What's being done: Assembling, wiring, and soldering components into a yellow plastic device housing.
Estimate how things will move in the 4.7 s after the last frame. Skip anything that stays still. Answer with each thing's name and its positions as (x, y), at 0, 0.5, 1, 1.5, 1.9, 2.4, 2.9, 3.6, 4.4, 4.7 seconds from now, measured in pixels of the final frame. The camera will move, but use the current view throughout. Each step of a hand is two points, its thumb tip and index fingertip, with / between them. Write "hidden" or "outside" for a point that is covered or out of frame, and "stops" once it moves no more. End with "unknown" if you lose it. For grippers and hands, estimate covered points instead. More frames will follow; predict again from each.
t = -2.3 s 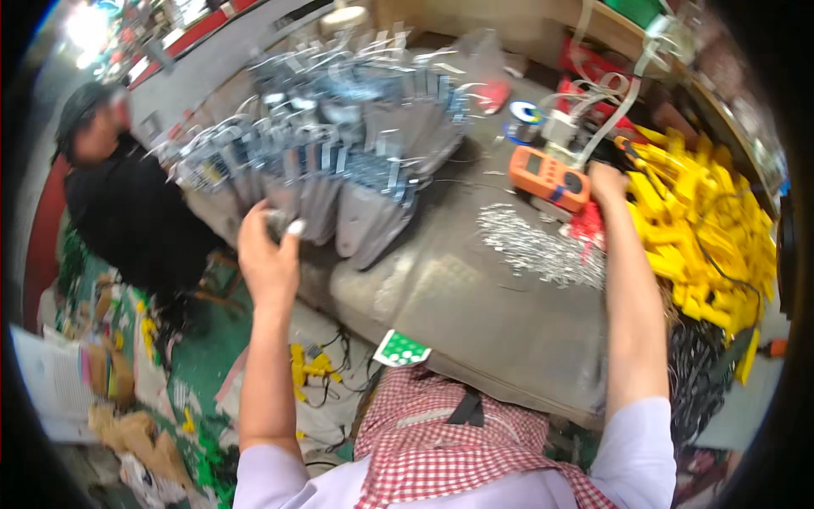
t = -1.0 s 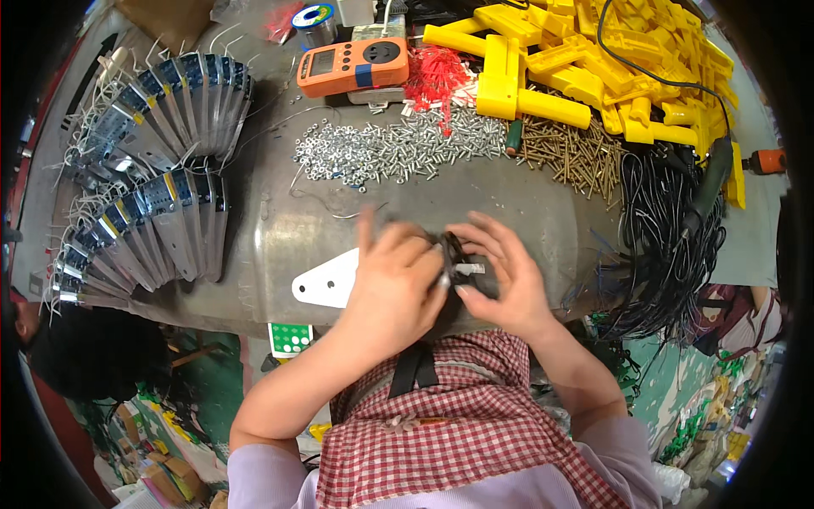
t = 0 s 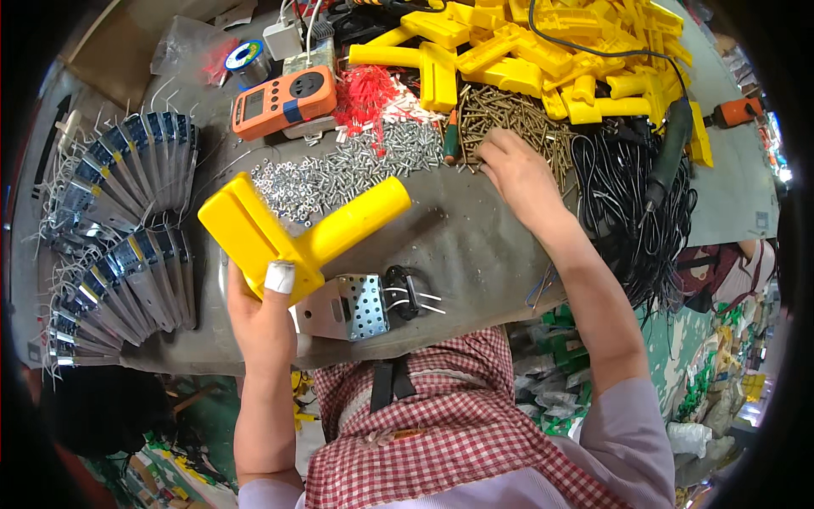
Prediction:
metal heating plate with perforated bracket: (341, 308) (341, 308) (341, 308) (341, 308) (341, 308) (341, 308) (341, 308) (341, 308) (300, 310) (303, 313)
black plastic spacer ring: (402, 291) (402, 291) (402, 291) (402, 291) (402, 291) (402, 291) (402, 291) (402, 291) (391, 301) (388, 304)
yellow plastic housing half: (290, 244) (321, 220) (316, 215) (327, 202) (325, 193) (291, 179) (273, 211) (325, 205) (388, 322) (434, 274)
long brass screw: hidden (426, 183) (369, 212) (367, 194) (355, 223) (342, 260) (357, 238) (385, 199) hidden hidden
long brass screw: hidden hidden (378, 178) (344, 168) (342, 174) (334, 187) (325, 202) hidden hidden hidden
left hand: (283, 265)/(268, 234) (311, 244)/(316, 210) (305, 250)/(313, 201) (300, 237)/(336, 191) (324, 213)/(321, 189) (311, 221)/(286, 181) (258, 247)/(260, 204) (325, 238)/(297, 195) (404, 327)/(392, 267) (390, 332)/(384, 268)
right hand: (489, 172)/(488, 160) (431, 177)/(422, 156) (391, 204)/(385, 183) (379, 184)/(367, 170) (378, 169)/(368, 153) (328, 204)/(314, 189) (365, 205)/(355, 187) (406, 185)/(395, 157) (445, 332)/(414, 308) (486, 295)/(455, 260)

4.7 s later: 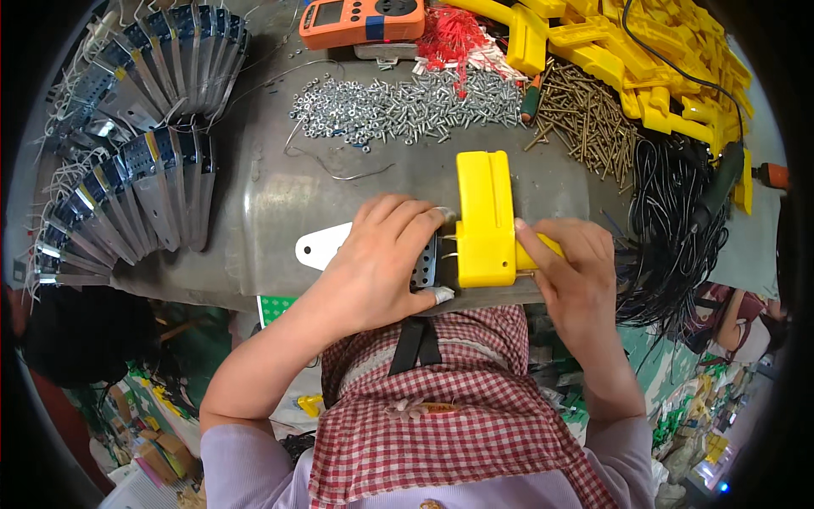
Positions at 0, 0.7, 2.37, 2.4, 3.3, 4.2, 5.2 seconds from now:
metal heating plate with perforated bracket: (337, 249) (322, 247) (338, 251) (336, 251) (382, 253) (392, 257) (355, 254)
black plastic spacer ring: (439, 257) (408, 263) (427, 270) (426, 271) (446, 257) (450, 258) (454, 254)
yellow plastic housing half: (493, 235) (455, 238) (474, 245) (473, 243) (485, 243) (491, 242) (494, 236)
dark green electric screwdriver: (719, 185) (727, 177) (635, 236) (633, 235) (624, 236) stops
left hand: (432, 288)/(446, 216) (421, 286)/(421, 219) (434, 289)/(443, 222) (433, 289)/(443, 222) (363, 171)/(377, 159) (416, 251)/(420, 240) (424, 251)/(439, 230)
right hand: (542, 269)/(526, 225) (710, 192)/(730, 192) (673, 229)/(660, 196) (672, 232)/(660, 199) (664, 227)/(649, 190) (664, 229)/(652, 198) (672, 226)/(659, 198)

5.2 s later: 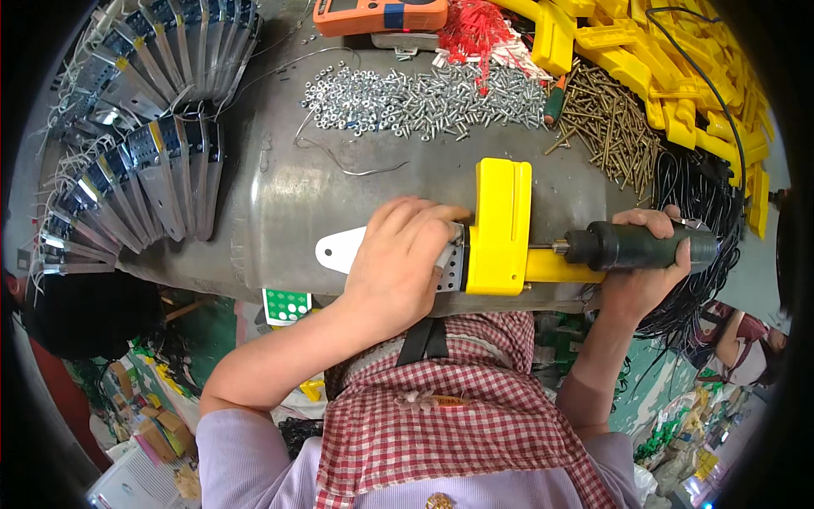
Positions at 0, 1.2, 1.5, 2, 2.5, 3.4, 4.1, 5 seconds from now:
metal heating plate with perforated bracket: (362, 252) (427, 231) (414, 237) (414, 237) (404, 231) (397, 231) (366, 248) (378, 263)
black plastic spacer ring: (464, 258) (474, 236) (472, 243) (472, 243) (467, 242) hidden (380, 265) (430, 257)
yellow plastic housing half: (506, 242) (516, 226) (514, 224) (514, 224) (507, 225) (488, 221) (458, 263) (464, 260)
dark green electric screwdriver: (633, 247) (644, 266) (641, 270) (637, 267) (640, 269) (636, 269) (751, 205) (751, 205)
small silver nut: hidden hidden hidden (437, 262) (456, 271) hidden hidden hidden
black power cord: hidden hidden hidden hidden hidden hidden (660, 235) (651, 214)
left hand: (433, 252)/(450, 234) (471, 252)/(454, 177) (408, 169)/(401, 148) (428, 259)/(429, 258) (435, 273)/(435, 271) (431, 275)/(437, 264) (349, 241)/(354, 208) (514, 117)/(533, 95)
right hand: (686, 245)/(677, 214) (687, 268)/(682, 229) (680, 271)/(675, 226) (677, 264)/(671, 223) (679, 266)/(673, 230) (672, 268)/(666, 236) (644, 207)/(660, 207) (564, 154)/(551, 141)

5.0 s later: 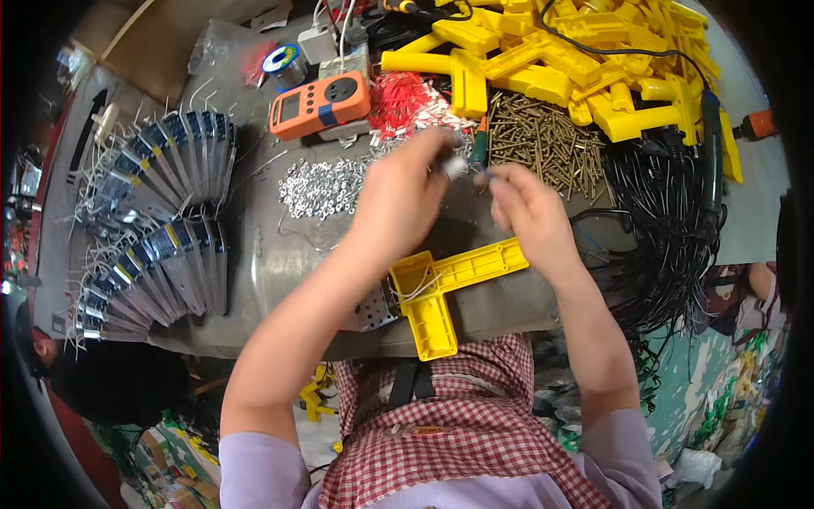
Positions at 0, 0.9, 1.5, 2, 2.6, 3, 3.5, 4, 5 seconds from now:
black power cord: (591, 214) (559, 232) (534, 240) (534, 241) (558, 224) (556, 228) (551, 238) (554, 234) (575, 230)
white insulating sleeve: hidden (398, 210) (373, 216) (383, 242) (414, 219) (432, 205) (447, 262) (425, 247) hidden
white insulating sleeve: hidden hidden hidden hidden hidden hidden (376, 219) (407, 226) hidden
left hand: (437, 172)/(449, 148) (376, 217)/(382, 195) (374, 227)/(365, 211) (379, 250)/(376, 231) (412, 241)/(417, 228) (383, 190)/(393, 170) (384, 224)/(382, 210) (406, 235)/(402, 223) (265, 243)/(270, 229)
right hand: (488, 190)/(479, 181) (445, 229)/(438, 227) (404, 228)/(402, 216) (408, 247)/(409, 239) (445, 245)/(427, 181) (453, 199)/(436, 201) (442, 237)/(439, 230) (444, 234)/(431, 226) (438, 170)/(435, 168)

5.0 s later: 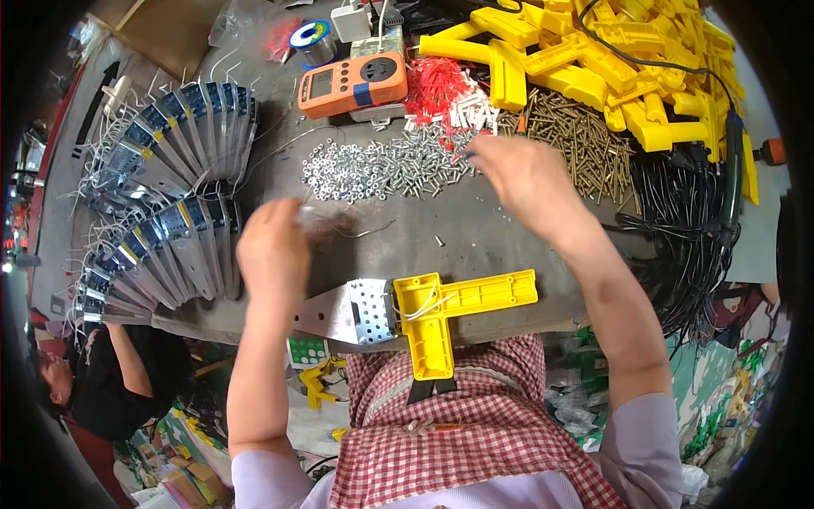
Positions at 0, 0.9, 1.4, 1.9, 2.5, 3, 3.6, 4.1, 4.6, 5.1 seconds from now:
black power cord: (617, 228) (617, 228) (617, 228) (617, 228) (589, 235) (608, 244) (606, 245) (592, 253) (590, 246) (585, 249)
indicator light with red leads: (463, 154) (459, 192) (462, 207) (436, 213) (396, 270) (413, 236) (400, 310) (389, 291) (394, 303) (399, 315)
left hand: (291, 223)/(298, 207) (453, 193)/(455, 196) (441, 204)/(438, 206) (408, 210)/(411, 216) (417, 252)/(419, 228) (395, 252)/(387, 235) (422, 284)/(412, 271) (418, 271)/(410, 258) (406, 255)/(401, 243) (408, 273)/(406, 251)
right hand: (481, 162)/(478, 159) (491, 187)/(490, 175) (480, 200)/(478, 197) (490, 192)/(492, 182) (453, 238)/(457, 223) (454, 269)/(450, 260) (442, 261)/(444, 253) (447, 244)/(448, 235) (439, 252)/(444, 246) (422, 246)/(418, 249)

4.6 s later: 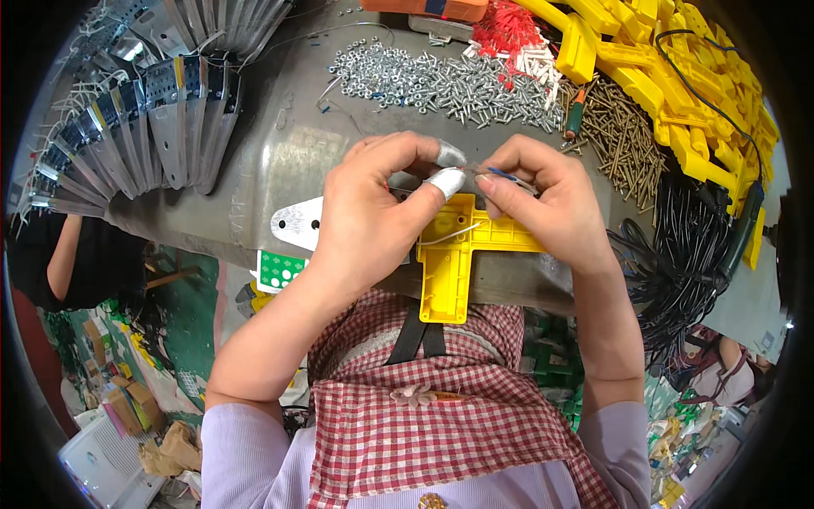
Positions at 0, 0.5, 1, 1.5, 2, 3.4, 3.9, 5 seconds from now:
metal heating plate with perforated bracket: (309, 224) (309, 224) (309, 224) (309, 224) (375, 205) (320, 200) (321, 198) (337, 198)
yellow plastic housing half: (452, 242) (452, 242) (452, 242) (452, 242) (452, 242) (452, 242) (452, 242) (470, 229)
black power cord: (618, 237) (618, 238) (619, 229) (611, 202) (604, 198) (614, 204) (628, 207) (610, 204)
indicator light with red leads: (421, 232) (429, 248) (432, 212) (434, 181) (436, 155) (468, 146) stops
left hand: (436, 182)/(433, 168) (439, 202)/(461, 171) (453, 186)/(441, 125) (444, 164)/(446, 114) (407, 207)/(398, 144) (448, 230)/(452, 207) (450, 214)/(447, 192) (459, 216)/(458, 164)
right hand: (480, 188)/(482, 185) (466, 175)/(453, 179) (485, 180)/(481, 170) (479, 165)/(472, 153) (473, 154)/(473, 146) (492, 196)/(500, 188) (507, 178)/(494, 160) (488, 201)/(486, 195)

